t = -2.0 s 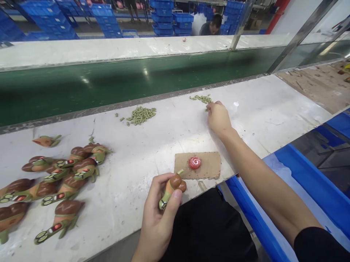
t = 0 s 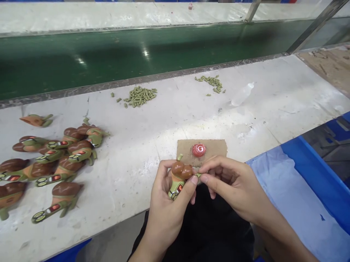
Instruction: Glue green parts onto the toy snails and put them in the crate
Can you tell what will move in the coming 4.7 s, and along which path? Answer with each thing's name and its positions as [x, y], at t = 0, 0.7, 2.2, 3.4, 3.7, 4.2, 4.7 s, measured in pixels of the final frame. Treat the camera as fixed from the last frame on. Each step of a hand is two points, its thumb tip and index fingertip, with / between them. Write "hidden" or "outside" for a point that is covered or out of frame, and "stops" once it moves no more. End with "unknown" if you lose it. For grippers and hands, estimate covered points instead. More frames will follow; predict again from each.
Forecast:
green and brown toy snail: [179, 178] [180, 173] [190, 180] [204, 198] [225, 205] [253, 160] [248, 160]
small green plastic part: [199, 175] [209, 144] [204, 166] hidden hidden hidden hidden
left hand: [195, 172]/[185, 174] [188, 170]/[191, 173] [200, 181]/[198, 174] [216, 198]/[217, 192] [233, 214]/[239, 201] [223, 203]/[222, 200] [219, 201]/[222, 200]
right hand: [197, 175]/[198, 176] [214, 145]/[207, 147] [203, 163]/[201, 164] [227, 199]/[211, 183] [236, 211]/[215, 210] [244, 155]/[248, 153] [240, 153]/[244, 150]

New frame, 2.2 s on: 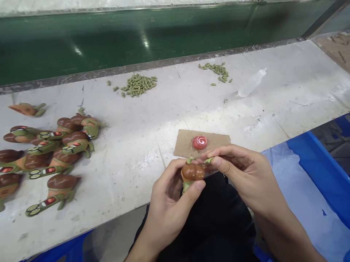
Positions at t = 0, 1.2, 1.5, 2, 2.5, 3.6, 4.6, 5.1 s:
green and brown toy snail: [192, 175] [207, 194] [228, 201] [256, 155] [250, 155] [243, 157] [251, 153] hidden
left hand: [203, 177]/[201, 169] [220, 194]/[221, 188] [237, 210]/[243, 197] [225, 198]/[224, 194] [222, 196]/[224, 194] unknown
right hand: [208, 157]/[205, 159] [232, 195]/[216, 179] [240, 207]/[218, 205] [247, 149]/[251, 148] [242, 148]/[246, 145] [236, 155]/[238, 153] [243, 149]/[247, 147] unknown

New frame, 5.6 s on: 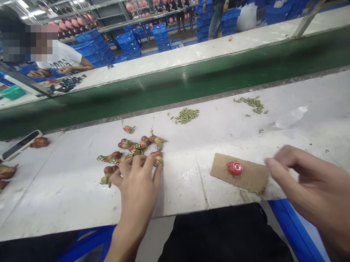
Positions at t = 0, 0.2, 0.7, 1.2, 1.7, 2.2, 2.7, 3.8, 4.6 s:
green and brown toy snail: [157, 157] [180, 175] [204, 188] [210, 200] [234, 216] [240, 218] [246, 223] [226, 187] [225, 186]
small green plastic part: hidden hidden hidden [221, 164] [240, 194] [238, 189] [244, 194] [237, 162] [242, 162]
left hand: [156, 163]/[156, 162] [176, 184]/[182, 182] [205, 194]/[210, 184] [211, 183]/[212, 181] [240, 192]/[240, 205] [239, 186]/[241, 201] [247, 193]/[246, 209] [228, 188]/[232, 185] [229, 186]/[230, 183]
right hand: [272, 162]/[288, 183] [212, 133]/[207, 132] [191, 121]/[193, 117] [221, 163]/[219, 165] [243, 192]/[242, 194] [237, 190]/[235, 186] [245, 192]/[244, 193] [243, 162]/[237, 168] [248, 164]/[240, 169]

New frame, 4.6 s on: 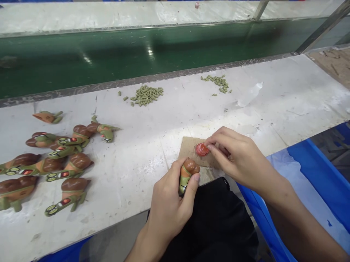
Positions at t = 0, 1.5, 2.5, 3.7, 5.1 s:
green and brown toy snail: [188, 174] [192, 171] [192, 172] [189, 176] [179, 176]
small green plastic part: [206, 145] [210, 144] [203, 160] [196, 163] [182, 159]
right hand: [212, 146]/[205, 153] [219, 144]/[211, 150] [205, 157]/[202, 159] [198, 162]/[192, 159] [201, 174]/[199, 177]

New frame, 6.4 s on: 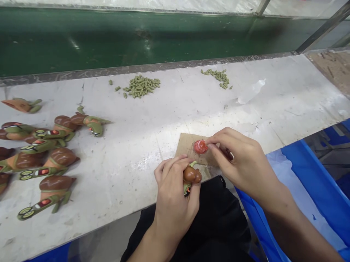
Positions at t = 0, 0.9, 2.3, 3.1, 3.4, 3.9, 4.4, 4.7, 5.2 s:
green and brown toy snail: [191, 177] [186, 182] [196, 176] [185, 177] [186, 178] [185, 184] [217, 199] [247, 185] [255, 155]
small green plastic part: [193, 164] [189, 165] [201, 162] [188, 166] [190, 167] [189, 173] [223, 183] hidden hidden
small green plastic part: [207, 143] [204, 169] [204, 147] [199, 166] [198, 167] [194, 173] [232, 191] hidden hidden
left hand: [191, 172]/[198, 165] [193, 182]/[196, 173] [197, 175]/[205, 167] [195, 179]/[196, 170] [196, 180]/[197, 170] [193, 183]/[197, 176] [225, 201]/[223, 190] [233, 196]/[224, 178] [225, 188]/[217, 176]
right hand: [213, 144]/[206, 150] [206, 166]/[205, 166] [211, 149]/[203, 155] [202, 164]/[200, 166] [202, 165]/[198, 167] [200, 172]/[195, 177] [239, 213]/[226, 191] [248, 183]/[243, 177] [247, 148]/[250, 146]

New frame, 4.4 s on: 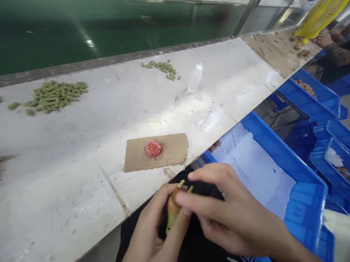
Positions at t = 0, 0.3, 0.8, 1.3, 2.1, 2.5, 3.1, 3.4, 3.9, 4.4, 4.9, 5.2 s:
green and brown toy snail: [175, 205] [213, 172] [223, 138] [224, 138] hidden hidden hidden hidden hidden hidden hidden hidden
translucent glue bottle: [195, 79] [195, 79] [195, 79] [195, 79] [193, 81] [191, 111] [182, 152] [183, 151] [181, 151] [176, 149] stops
left hand: [186, 203]/[186, 189] [201, 188]/[193, 172] [193, 184]/[187, 173] [189, 182]/[185, 173] [183, 182]/[184, 177] unknown
right hand: [200, 209]/[174, 197] [214, 170]/[209, 165] [216, 134]/[218, 131] [216, 134]/[219, 132] [187, 86]/[193, 80] [184, 118]/[184, 112] [182, 158]/[173, 151] [182, 157]/[173, 151] [181, 156]/[167, 150] [175, 156]/[162, 151] stops

